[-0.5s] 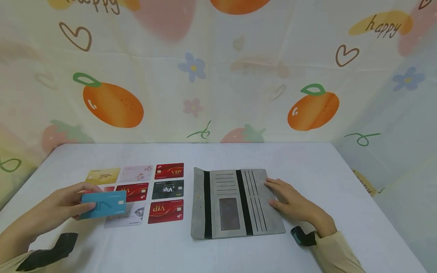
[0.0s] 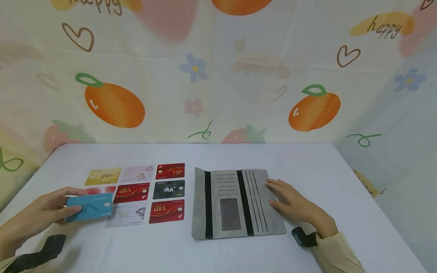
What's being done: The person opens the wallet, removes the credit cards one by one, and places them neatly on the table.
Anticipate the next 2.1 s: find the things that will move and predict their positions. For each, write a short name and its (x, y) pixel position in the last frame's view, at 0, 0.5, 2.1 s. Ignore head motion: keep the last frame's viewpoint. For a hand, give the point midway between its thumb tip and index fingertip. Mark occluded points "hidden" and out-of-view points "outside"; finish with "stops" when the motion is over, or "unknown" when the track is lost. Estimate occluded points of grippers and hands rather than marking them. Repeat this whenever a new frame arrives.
blue credit card: (89, 207) hidden (85, 220)

